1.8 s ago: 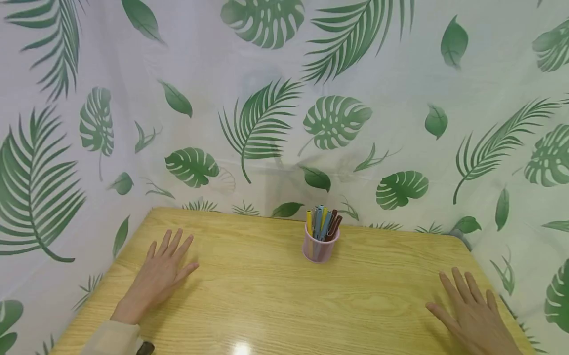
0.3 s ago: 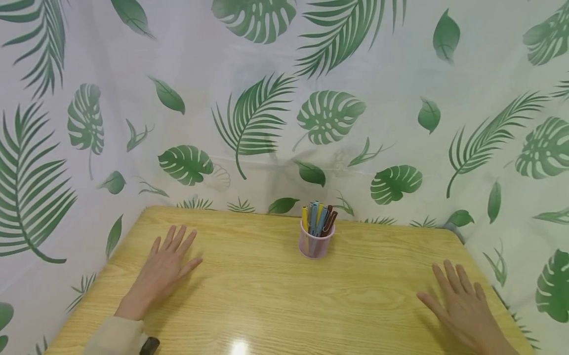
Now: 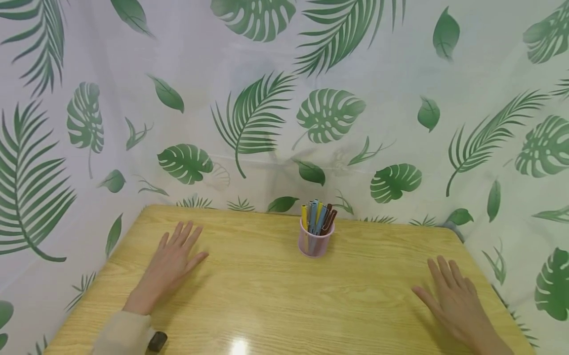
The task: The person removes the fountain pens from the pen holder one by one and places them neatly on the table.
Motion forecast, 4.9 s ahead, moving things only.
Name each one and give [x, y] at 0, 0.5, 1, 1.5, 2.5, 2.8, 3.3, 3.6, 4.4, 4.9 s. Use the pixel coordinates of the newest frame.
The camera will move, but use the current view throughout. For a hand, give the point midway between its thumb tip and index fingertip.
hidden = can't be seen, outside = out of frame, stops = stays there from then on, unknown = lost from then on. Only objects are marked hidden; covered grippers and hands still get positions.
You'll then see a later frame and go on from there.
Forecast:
left hand: [220, 235] [232, 230] [248, 228] [266, 222] [293, 220] [297, 218] [303, 218] [305, 217] [312, 218] [312, 218]
right hand: [420, 265] [407, 256] [386, 247] [369, 237] [352, 230] [349, 228] [345, 225] [342, 223] [336, 223] [336, 223]

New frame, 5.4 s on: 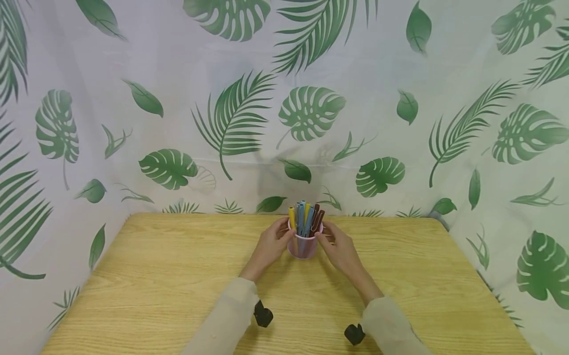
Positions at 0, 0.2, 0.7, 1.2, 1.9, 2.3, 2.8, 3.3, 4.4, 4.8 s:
pink mesh pen holder: [303, 242] [303, 244] [302, 248] [299, 255] [293, 264] [289, 270] [283, 277] [276, 284] [258, 296] [250, 299]
left hand: [301, 219] [301, 220] [300, 224] [297, 230] [292, 239] [287, 244] [282, 250] [276, 256] [258, 267] [251, 270]
right hand: [324, 222] [325, 224] [324, 228] [320, 234] [315, 243] [311, 247] [305, 255] [299, 260] [282, 270] [275, 273]

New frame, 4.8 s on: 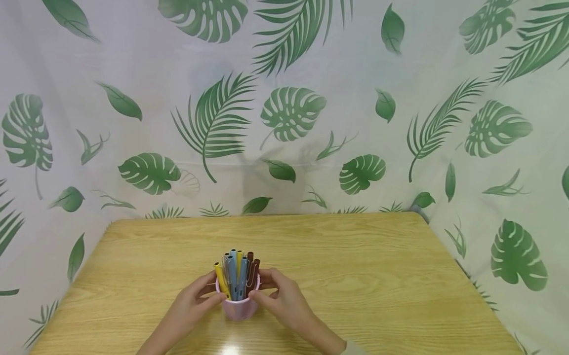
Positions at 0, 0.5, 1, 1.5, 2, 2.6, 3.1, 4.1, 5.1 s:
dark red fountain pen: [252, 279] [252, 279] [252, 279] [252, 284] [251, 281] [253, 277] [260, 269] [283, 252] [298, 259]
right hand: [263, 273] [261, 275] [262, 265] [262, 259] [262, 258] [267, 250] [275, 243] [302, 226] [313, 231]

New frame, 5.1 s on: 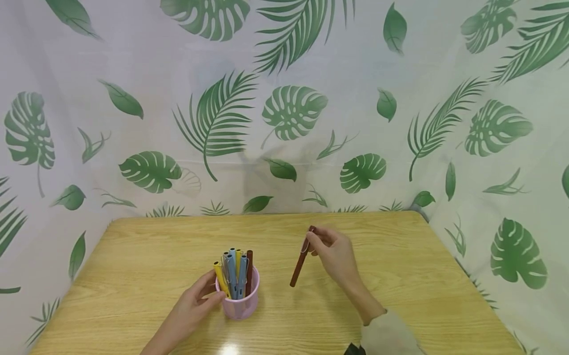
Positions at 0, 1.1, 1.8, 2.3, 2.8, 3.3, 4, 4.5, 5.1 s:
dark red fountain pen: [302, 256] [286, 282] [281, 288] [279, 292] [278, 294] stops
right hand: [314, 229] [296, 250] [291, 255] [287, 259] [285, 263] [284, 264] [285, 261] [282, 246] [269, 246]

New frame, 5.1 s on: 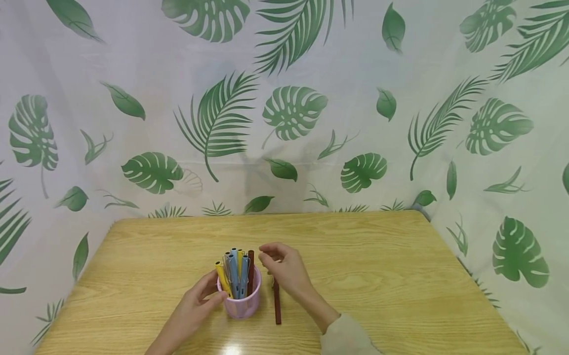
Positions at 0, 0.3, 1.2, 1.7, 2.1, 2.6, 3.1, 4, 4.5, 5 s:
dark red fountain pen: [251, 274] [251, 274] [250, 275] [252, 272] [255, 270] [257, 267] [263, 261] [280, 248] [294, 247] [306, 252]
right hand: [271, 246] [268, 248] [260, 254] [263, 248] [268, 247] [273, 244] [280, 237] [297, 227] [310, 226] [319, 231]

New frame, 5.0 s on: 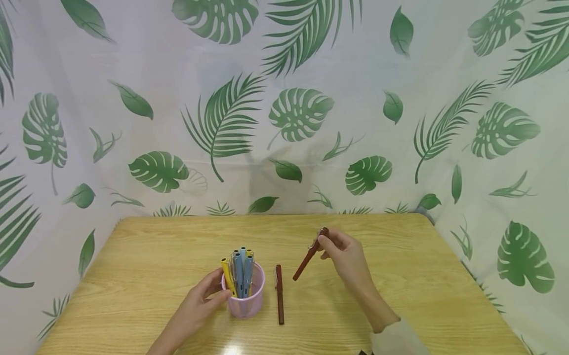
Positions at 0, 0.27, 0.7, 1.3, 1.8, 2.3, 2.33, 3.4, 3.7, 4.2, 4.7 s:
dark red fountain pen: [310, 253] [312, 260] [310, 271] [302, 283] [300, 288] [297, 290] [297, 290] [291, 291] [292, 292] [293, 292] [286, 292]
right hand: [323, 233] [324, 238] [320, 247] [313, 255] [310, 257] [307, 257] [307, 257] [301, 260] stops

